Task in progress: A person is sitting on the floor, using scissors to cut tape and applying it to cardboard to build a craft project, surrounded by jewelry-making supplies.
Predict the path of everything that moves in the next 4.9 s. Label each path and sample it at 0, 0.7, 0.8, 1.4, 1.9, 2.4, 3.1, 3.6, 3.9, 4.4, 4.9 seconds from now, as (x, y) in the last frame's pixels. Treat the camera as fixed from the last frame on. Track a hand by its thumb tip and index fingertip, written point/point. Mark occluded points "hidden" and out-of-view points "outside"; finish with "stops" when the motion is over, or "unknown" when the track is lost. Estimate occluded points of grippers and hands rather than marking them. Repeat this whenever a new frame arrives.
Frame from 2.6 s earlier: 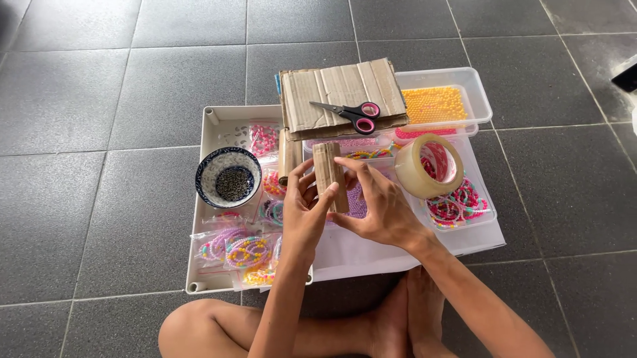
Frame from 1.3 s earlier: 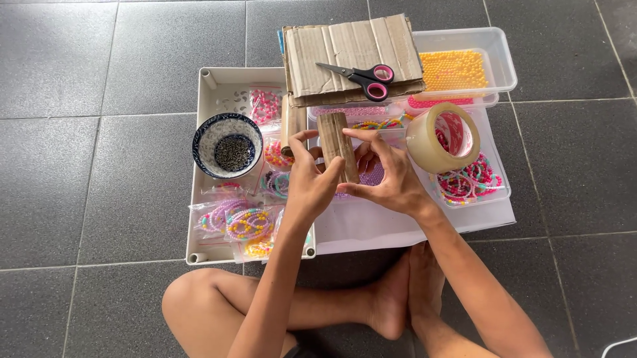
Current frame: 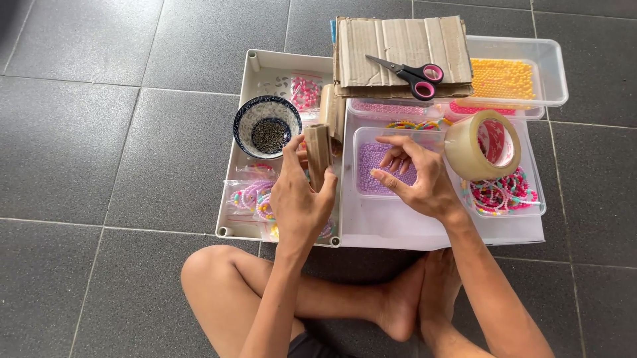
rolled cardboard tube: (318, 155) (331, 161) (332, 163) (336, 170) (349, 181) stops
left hand: (330, 174)/(302, 134) (337, 176)/(315, 146) (340, 175)/(316, 142) (344, 186)/(324, 146) (387, 165)/(391, 147) (396, 152)/(399, 143) (400, 165)/(403, 150) (398, 173)/(400, 145) (404, 172)/(404, 142) (383, 113)/(394, 94) (381, 99)/(371, 65)
right hand: (373, 173)/(377, 141) (376, 171)/(377, 145) (376, 172)/(376, 146) (377, 171)/(377, 147) (385, 167)/(381, 142) (396, 157)/(392, 135) (406, 151)/(402, 135) (403, 153)/(405, 135) (420, 121)/(418, 107) (405, 99)/(412, 68) (406, 101)/(419, 72)

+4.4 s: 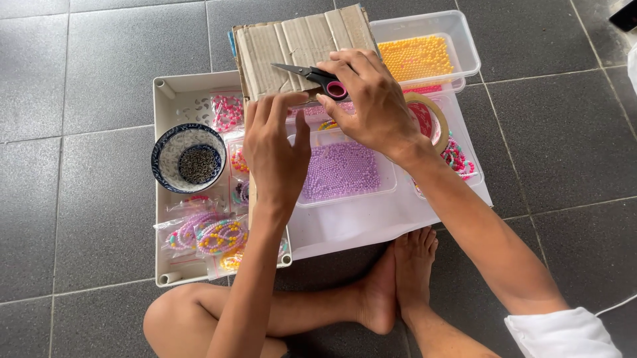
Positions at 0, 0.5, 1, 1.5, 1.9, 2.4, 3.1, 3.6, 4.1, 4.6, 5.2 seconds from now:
black and pink scissors: (317, 77) (324, 76) (360, 51) (344, 53) (328, 71) (322, 68) stops
pale creased cardboard sheet: (305, 53) (301, 53) (294, 71) (269, 130) (280, 164) (295, 174) (315, 176) (312, 174) stops
left hand: (299, 117)/(302, 96) (301, 100)/(281, 68) (274, 106)/(279, 96) (244, 163)/(233, 157) (234, 195)/(221, 193) (253, 195)/(235, 195) (310, 171)/(261, 143) (292, 159)/(267, 145) (289, 161)/(271, 151) (289, 154)/(286, 160) (288, 149)/(285, 164)
right hand: (323, 97)/(319, 64) (325, 98)/(329, 66) (348, 70)/(360, 45) (334, 78)/(346, 45) (330, 93)/(329, 64) (320, 125)/(320, 118) (312, 154)/(319, 123) (309, 154)/(323, 119) (309, 153)/(326, 118) (309, 154)/(326, 124) (309, 155)/(329, 125)

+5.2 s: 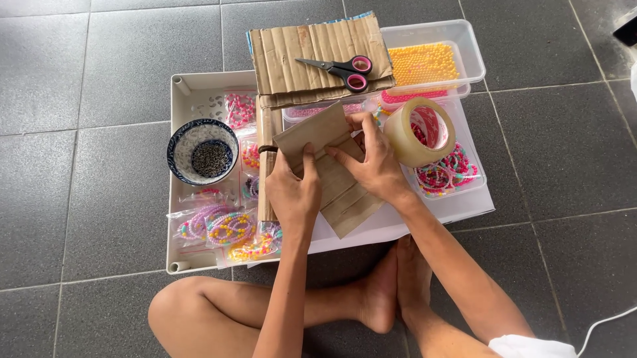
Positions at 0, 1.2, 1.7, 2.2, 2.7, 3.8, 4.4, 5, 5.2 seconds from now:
pale creased cardboard sheet: (327, 171) (295, 151) (309, 147) (318, 154) (332, 158) (329, 152) stops
left hand: (309, 143)/(305, 157) (264, 160)/(257, 142) (275, 155)/(241, 132) (245, 166)/(231, 146) (352, 186)/(345, 151) unknown
right hand: (326, 151)/(346, 124) (333, 183)/(327, 161) (363, 146)/(357, 151) (343, 182)/(335, 174) (363, 171)/(359, 176) (346, 153)/(340, 148) stops

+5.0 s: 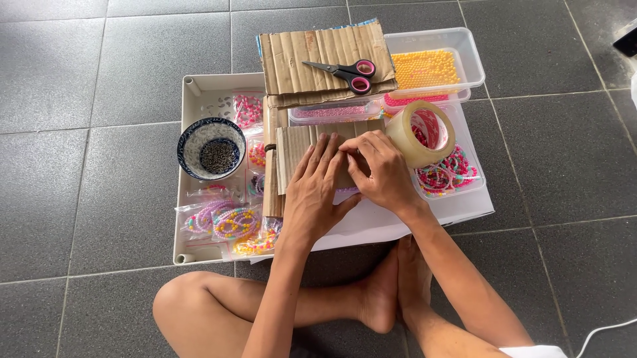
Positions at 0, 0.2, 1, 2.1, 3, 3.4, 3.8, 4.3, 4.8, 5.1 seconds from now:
roll of clear packing tape: (421, 134) (421, 134) (421, 134) (420, 133) (409, 128) (370, 133) (370, 137) (358, 154) (367, 137) (364, 140)
left hand: (363, 198)/(342, 146) (362, 198)/(342, 146) (364, 198)/(344, 148) (369, 191)/(347, 150) (367, 133)/(364, 116) (350, 130)/(352, 120) (351, 138)/(357, 126) (335, 131)/(348, 133) (340, 126)/(355, 122) (341, 126)/(351, 133)
right hand: (348, 156)/(342, 150) (349, 155)/(343, 150) (356, 158)/(350, 152) (386, 148)/(408, 137) (375, 155)/(394, 148) (354, 166)/(368, 159) (358, 161)/(361, 146) (333, 185)/(347, 172) (342, 172)/(348, 165) (337, 177)/(344, 160)

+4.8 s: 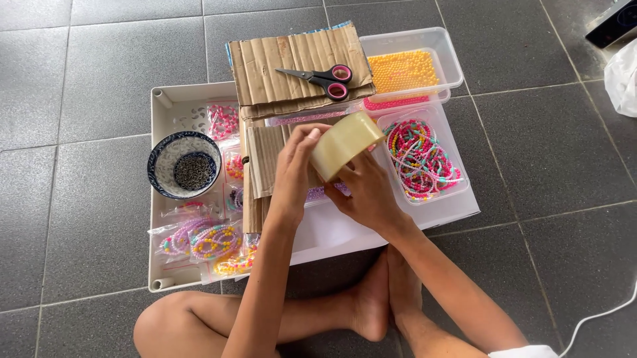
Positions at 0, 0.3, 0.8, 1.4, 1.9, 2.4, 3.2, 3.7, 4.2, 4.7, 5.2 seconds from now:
roll of clear packing tape: (346, 145) (343, 147) (344, 147) (334, 155) (344, 148) (343, 148) (346, 133) (349, 130) (355, 128) (351, 134) (350, 135)
left hand: (317, 136)/(333, 130) (319, 135)/(331, 140) (319, 144)/(332, 139) (291, 136)/(325, 137) (297, 138)/(328, 132) (301, 142)/(330, 135) (326, 150)/(328, 133) (321, 150)/(328, 135) (335, 170)/(334, 138) (338, 163)/(338, 149) (328, 156)/(333, 139)
right hand: (324, 181)/(330, 173) (319, 186)/(325, 168) (319, 181)/(322, 168) (309, 190)/(320, 180) (321, 183)/(327, 169) (367, 160)/(348, 130) (321, 179)/(329, 141) (331, 161)/(329, 149) (362, 151)/(353, 130) (345, 173)/(348, 140) (346, 170)/(349, 138)

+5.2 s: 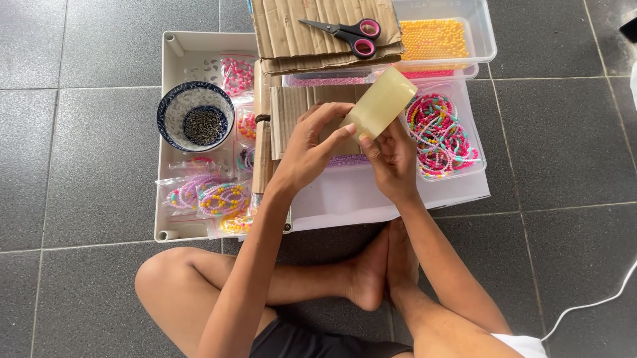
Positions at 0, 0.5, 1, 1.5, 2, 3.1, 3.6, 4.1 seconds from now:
left hand: (355, 125)/(360, 108) (353, 123)/(359, 116) (351, 127)/(358, 124) (353, 126)/(357, 125) (356, 126)/(361, 127) (354, 124)/(357, 128) stops
right hand: (367, 142)/(374, 109) (357, 144)/(364, 108) stops

